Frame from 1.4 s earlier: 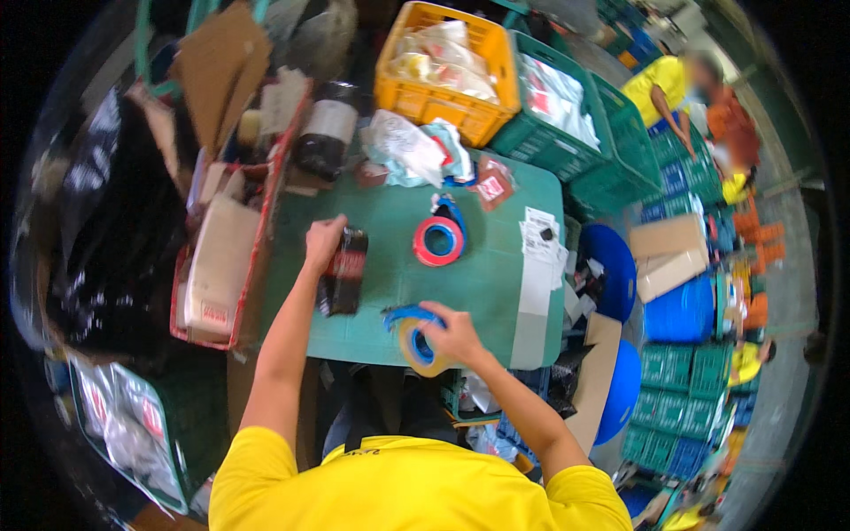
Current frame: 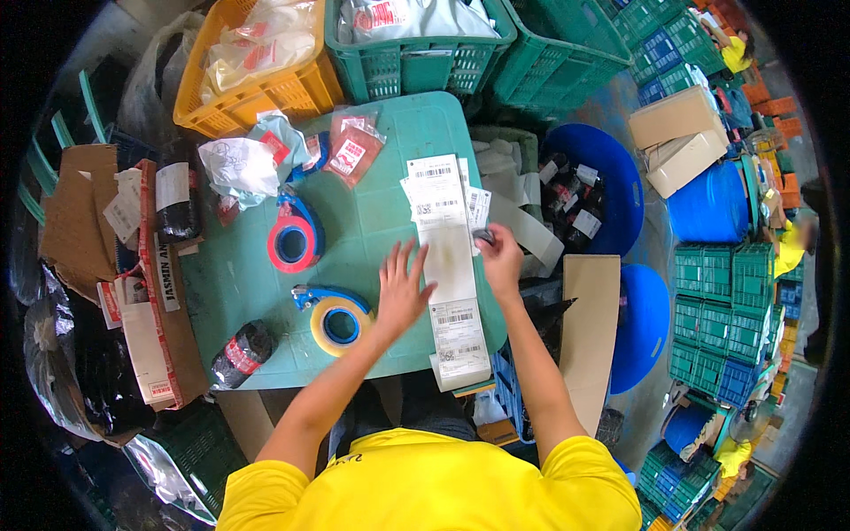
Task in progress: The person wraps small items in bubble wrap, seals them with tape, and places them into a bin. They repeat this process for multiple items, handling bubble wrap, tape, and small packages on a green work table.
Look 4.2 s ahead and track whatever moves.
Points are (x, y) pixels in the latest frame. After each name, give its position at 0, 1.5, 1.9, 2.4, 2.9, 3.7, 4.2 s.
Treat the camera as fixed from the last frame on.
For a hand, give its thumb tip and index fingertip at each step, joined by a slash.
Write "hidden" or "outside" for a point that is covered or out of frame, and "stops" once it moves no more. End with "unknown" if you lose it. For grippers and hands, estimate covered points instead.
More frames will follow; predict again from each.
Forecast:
dark cola bottle with red label: (243, 354) (243, 354) (243, 354) (255, 336) (252, 339) (569, 380) hidden
clear tape roll in blue dispenser: (339, 323) (339, 323) (339, 323) (339, 323) (339, 323) (341, 320) (356, 305)
small black paperweight: (483, 236) (446, 178) stops
single white shipping label: (458, 339) (459, 369) (408, 416) (243, 349) (261, 365) hidden hidden
left hand: (431, 292)/(423, 251) (431, 271)/(426, 229) (408, 373)/(407, 345) (242, 343)/(229, 351) (248, 356)/(230, 338) (372, 300)/(360, 278) (442, 253)/(403, 240)
right hand: (480, 240)/(485, 224) (477, 357)/(479, 353) (438, 391)/(440, 387) (251, 343)/(263, 330) (251, 339)/(253, 321) (574, 416)/(551, 368) (451, 205)/(451, 188)

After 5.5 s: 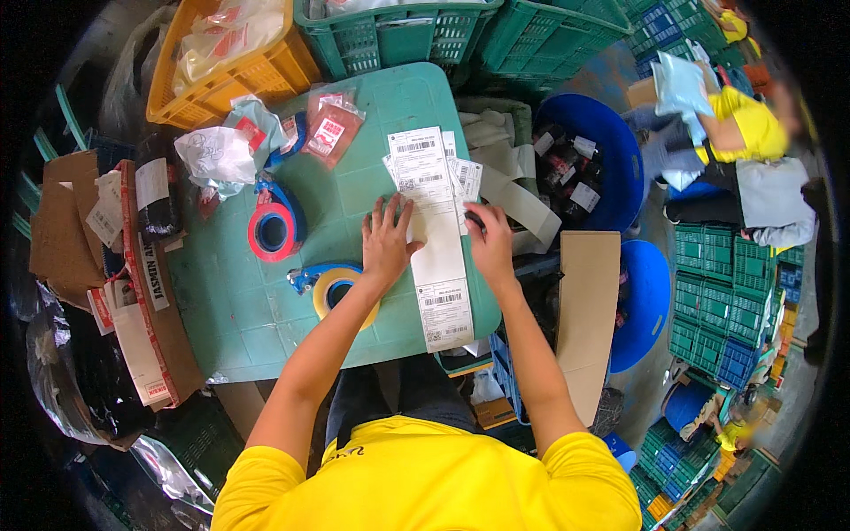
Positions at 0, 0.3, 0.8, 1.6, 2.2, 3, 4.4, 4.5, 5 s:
small black paperweight: (474, 220) (464, 178) (430, 169) stops
long white shipping label strip: (434, 244) (434, 244) (436, 256) (441, 265) stops
left hand: (417, 246)/(409, 204) (419, 245)/(410, 202) (424, 267)/(424, 233) (367, 373)/(363, 357) (358, 370)/(360, 364) (332, 372)/(330, 360) (326, 357)/(328, 336) (328, 361)/(330, 342) (327, 367)/(329, 349)
right hand: (469, 223)/(472, 207) (463, 189)/(463, 171) (462, 322)/(472, 312) (449, 408)/(448, 405) (452, 399)/(452, 393) (437, 405)/(441, 395) (428, 423)/(424, 423) stops

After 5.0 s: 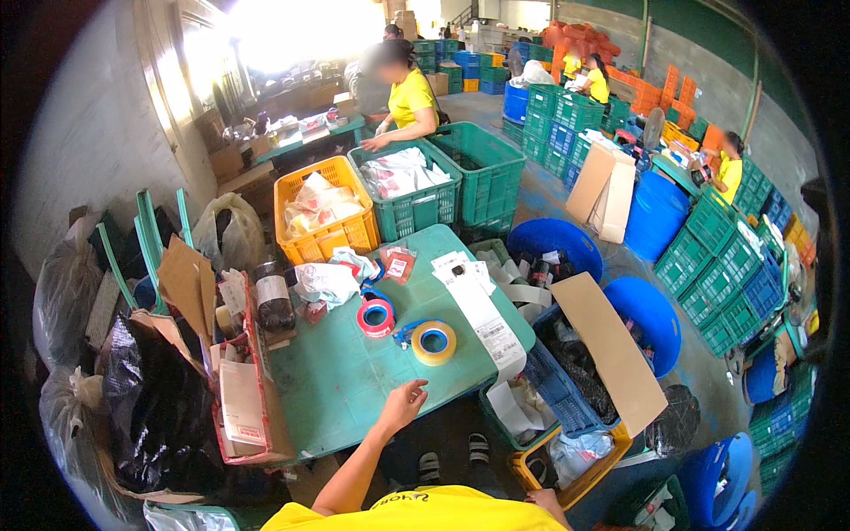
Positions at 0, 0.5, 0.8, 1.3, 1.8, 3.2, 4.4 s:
left hand: (426, 395)/(425, 383) (427, 398)/(426, 386) (429, 399)/(429, 388) (437, 407)/(439, 395) (486, 369)/(492, 348) (473, 372)/(472, 356) (477, 369)/(477, 355)
right hand: (528, 491)/(524, 494) (532, 490)/(523, 494) (530, 494)/(523, 498) (524, 501)/(518, 504) (508, 507)/(507, 511) (514, 455)/(518, 454) (499, 438)/(502, 442)

